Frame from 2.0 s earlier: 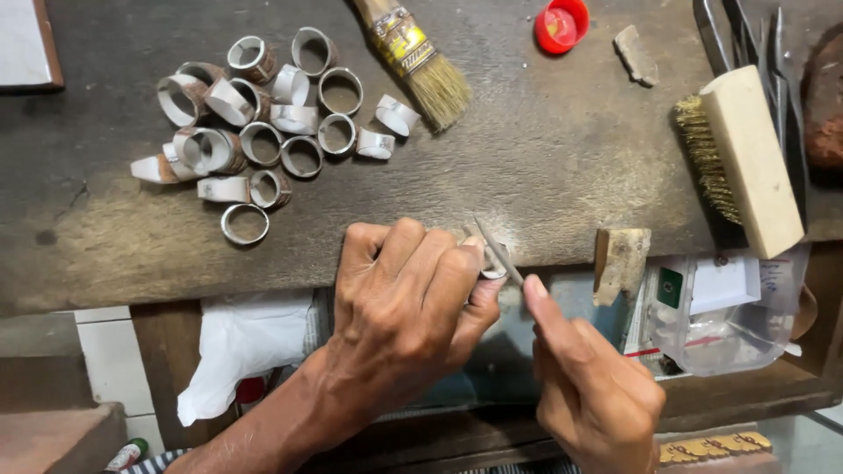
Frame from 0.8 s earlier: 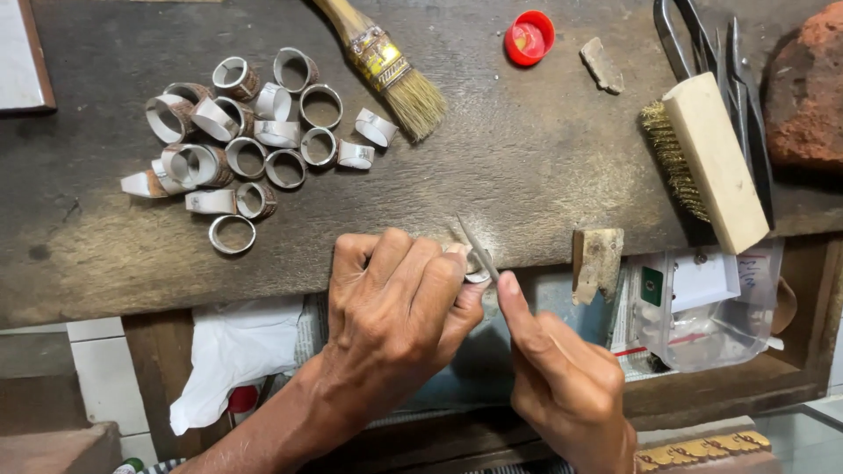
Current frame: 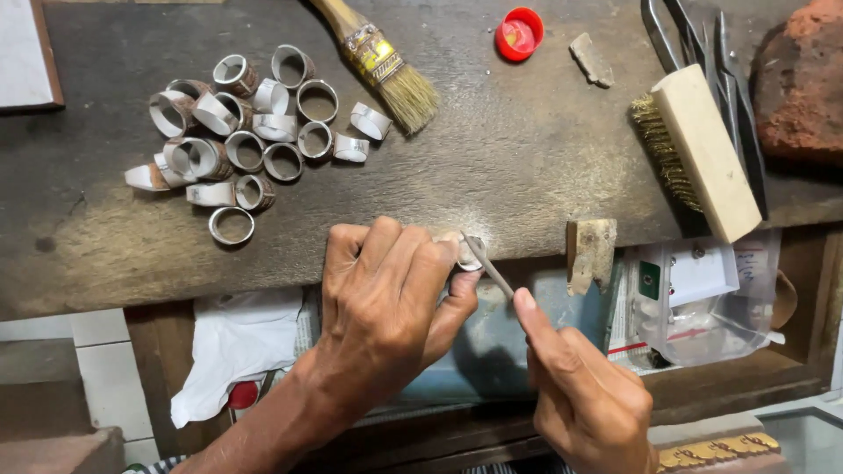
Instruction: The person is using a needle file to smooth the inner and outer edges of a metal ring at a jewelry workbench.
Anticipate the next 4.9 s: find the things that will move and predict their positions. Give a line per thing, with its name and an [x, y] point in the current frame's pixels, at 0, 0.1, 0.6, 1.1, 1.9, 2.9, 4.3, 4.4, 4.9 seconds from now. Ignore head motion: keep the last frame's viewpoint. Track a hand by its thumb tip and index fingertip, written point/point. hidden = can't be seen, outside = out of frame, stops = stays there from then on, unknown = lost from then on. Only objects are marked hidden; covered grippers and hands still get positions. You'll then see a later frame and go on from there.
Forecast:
steel needle file: [490, 267] [471, 256] [470, 244] [464, 231] [471, 248] [483, 227] [480, 234] [482, 235] [489, 234]
left hand: [468, 259]/[451, 259] [463, 255]/[450, 267] [467, 257]/[456, 260] [471, 255]/[451, 267] [470, 259]/[455, 254] [481, 275]/[461, 261] [479, 270]/[472, 226] [482, 270]/[471, 219] [488, 275]/[469, 224]
right hand: [537, 340]/[521, 298] [517, 331]/[504, 289] [524, 320]/[503, 277] [525, 306]/[497, 265] [522, 322]/[506, 279] [522, 299]/[516, 261] [531, 300]/[517, 260] [530, 302]/[520, 260] [526, 303]/[524, 264]

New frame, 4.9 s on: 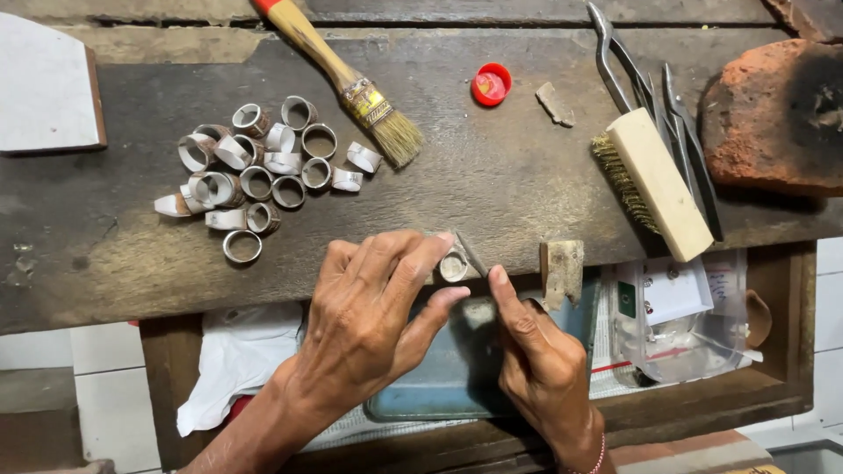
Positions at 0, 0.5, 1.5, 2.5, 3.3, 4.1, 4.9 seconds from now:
steel needle file: [472, 254] [468, 277] [469, 274] [473, 259] [462, 256] [467, 274] [483, 240]
left hand: [465, 287]/[447, 242] [460, 277]/[446, 251] [457, 270]/[448, 258] [469, 281]/[455, 244] [468, 274]/[455, 259] [465, 273]/[452, 258] [465, 278]/[451, 270]
right hand: [507, 316]/[501, 280] [507, 339]/[494, 298] [512, 334]/[493, 294] [506, 327]/[498, 286] [504, 320]/[485, 280] [526, 340]/[490, 293] [513, 314]/[507, 267]

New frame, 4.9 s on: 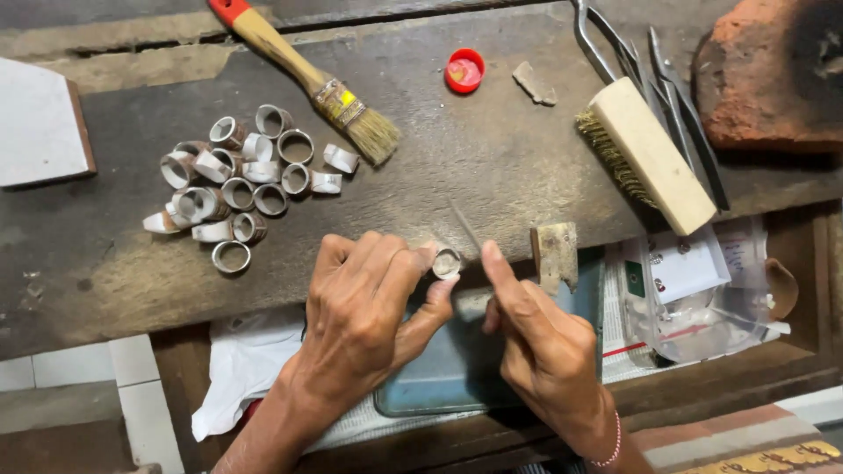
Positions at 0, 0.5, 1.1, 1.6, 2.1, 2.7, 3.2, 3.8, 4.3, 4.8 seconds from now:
steel needle file: [468, 228] [464, 247] [470, 259] [466, 256] [459, 243] [446, 243] [467, 270] [456, 249] [445, 235] [463, 247]
left hand: [448, 269]/[433, 262] [463, 273]/[433, 261] [449, 265]/[440, 244] [472, 272]/[442, 243] [448, 261]/[439, 249] [447, 260]/[439, 260] [447, 263]/[439, 257] [446, 267]/[436, 251] [447, 268]/[438, 255] [453, 273]/[435, 258]
right hand: [507, 301]/[493, 254] [503, 309]/[492, 269] [518, 315]/[490, 280] [514, 312]/[489, 278] [501, 309]/[481, 270] [498, 302]/[473, 267] [517, 330]/[489, 294] [515, 312]/[480, 275] [495, 301]/[473, 259] [510, 317]/[495, 274]

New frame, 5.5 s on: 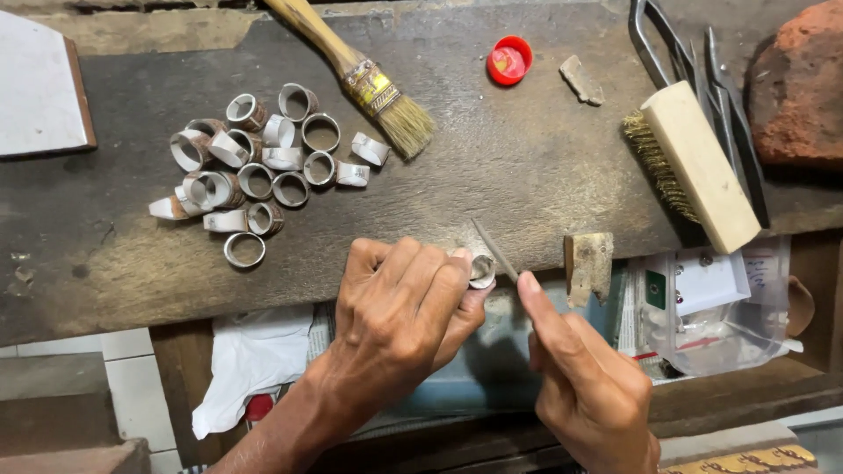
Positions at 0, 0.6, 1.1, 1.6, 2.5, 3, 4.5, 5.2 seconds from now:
silver metal ring: [481, 271] [481, 274] [482, 274] [482, 279] [528, 319] [524, 323] [506, 305] [502, 295]
steel needle file: [497, 252] [482, 267] [478, 254] [482, 263] [514, 276] [501, 272] [516, 271] [496, 237]
left hand: [482, 274]/[465, 265] [476, 275]/[464, 276] [483, 274]/[466, 275] [483, 284]/[469, 273] [517, 340]/[520, 315] [523, 348]/[517, 325] [498, 336]/[495, 288] [503, 317]/[500, 277]
right hand: [545, 325]/[532, 287] [538, 343]/[517, 302] [530, 331]/[510, 288] [518, 321]/[512, 283] [530, 320]/[527, 300] [526, 317]/[519, 297] [532, 322]/[530, 295] [519, 311]/[531, 271]

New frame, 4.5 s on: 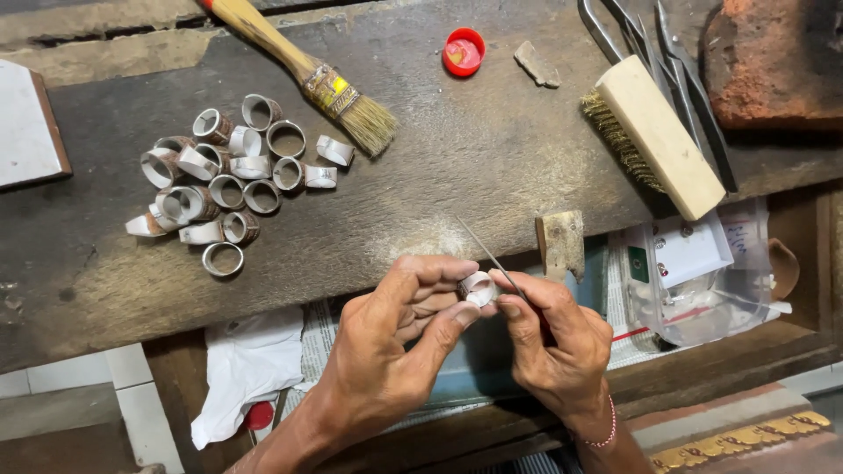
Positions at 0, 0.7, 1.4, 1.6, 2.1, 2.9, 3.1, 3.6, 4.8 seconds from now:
silver metal ring: [478, 288] [471, 278] [447, 256] [445, 255] [445, 255] [441, 262] [437, 262] stops
steel needle file: [490, 255] [466, 224] [464, 229] stops
left hand: [472, 319]/[467, 272] [474, 299]/[466, 260] [458, 271]/[431, 227] [469, 280]/[431, 234] [450, 270]/[430, 237] [433, 287]/[432, 245] [428, 288]/[429, 244] [426, 288]/[429, 245] [450, 275]/[426, 247]
right hand: [508, 303]/[506, 278] [497, 295]/[503, 254] [501, 290]/[499, 252] [505, 291]/[499, 252] [502, 289]/[497, 248] [501, 293]/[494, 252] [498, 294]/[494, 250] [500, 295]/[492, 252] [492, 294]/[491, 250]

